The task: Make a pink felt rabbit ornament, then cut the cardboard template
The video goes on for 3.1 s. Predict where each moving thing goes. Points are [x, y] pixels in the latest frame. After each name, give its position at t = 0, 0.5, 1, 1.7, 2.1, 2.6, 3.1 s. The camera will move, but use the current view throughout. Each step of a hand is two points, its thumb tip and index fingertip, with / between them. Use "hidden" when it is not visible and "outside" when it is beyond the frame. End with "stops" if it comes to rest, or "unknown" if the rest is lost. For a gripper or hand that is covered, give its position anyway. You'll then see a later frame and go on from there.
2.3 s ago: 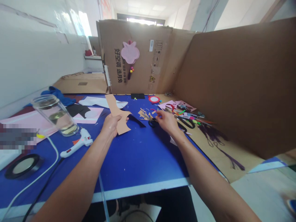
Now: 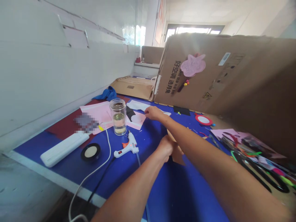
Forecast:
brown cardboard template with cutouts: [176, 150] hidden hidden [186, 143] [189, 146] stops
small pale pink felt cutout: [136, 118] [136, 118] [189, 118] [223, 140] [210, 147] [208, 144] [189, 147]
right hand: [148, 116]/[146, 115] [142, 119]/[141, 119] [189, 119]/[195, 118] [221, 142]/[215, 132] [208, 145]/[204, 137] [202, 145]/[201, 132] [203, 146]/[195, 136]

